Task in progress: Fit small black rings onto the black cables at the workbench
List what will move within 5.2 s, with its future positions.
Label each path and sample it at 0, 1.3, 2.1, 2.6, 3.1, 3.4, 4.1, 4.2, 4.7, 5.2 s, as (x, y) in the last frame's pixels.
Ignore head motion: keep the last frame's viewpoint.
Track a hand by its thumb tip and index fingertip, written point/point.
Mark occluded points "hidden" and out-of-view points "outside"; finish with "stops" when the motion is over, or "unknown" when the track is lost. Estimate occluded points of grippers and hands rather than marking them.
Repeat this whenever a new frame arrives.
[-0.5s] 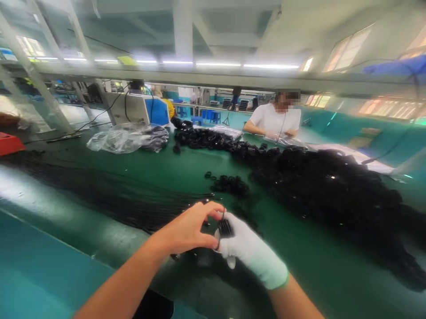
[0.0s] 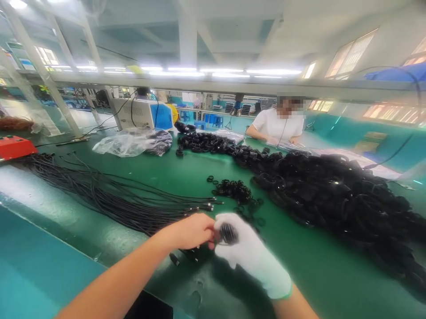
coiled black cable: (228, 233) (217, 226) (272, 176) hidden hidden hidden hidden hidden hidden hidden
long black cable: hidden hidden hidden (154, 201) (178, 178) (217, 214) (222, 213) (226, 207) (223, 236) (235, 235)
left hand: (211, 238)/(214, 247) (208, 223)/(223, 216) (191, 222)/(191, 222) (162, 194)/(164, 195) (178, 179)/(183, 180) (206, 203)/(213, 204) (213, 207)/(217, 215) (204, 210)/(206, 216) (218, 225)/(215, 227) (205, 220)/(207, 228)
right hand: (220, 252)/(217, 230) (217, 244)/(211, 223) (271, 183)/(279, 173) (254, 180)/(262, 174) (233, 202)/(231, 194) (224, 224)/(205, 237) (248, 225)/(228, 228) (264, 209)/(253, 211) (226, 224)/(209, 228) (245, 209)/(239, 216)

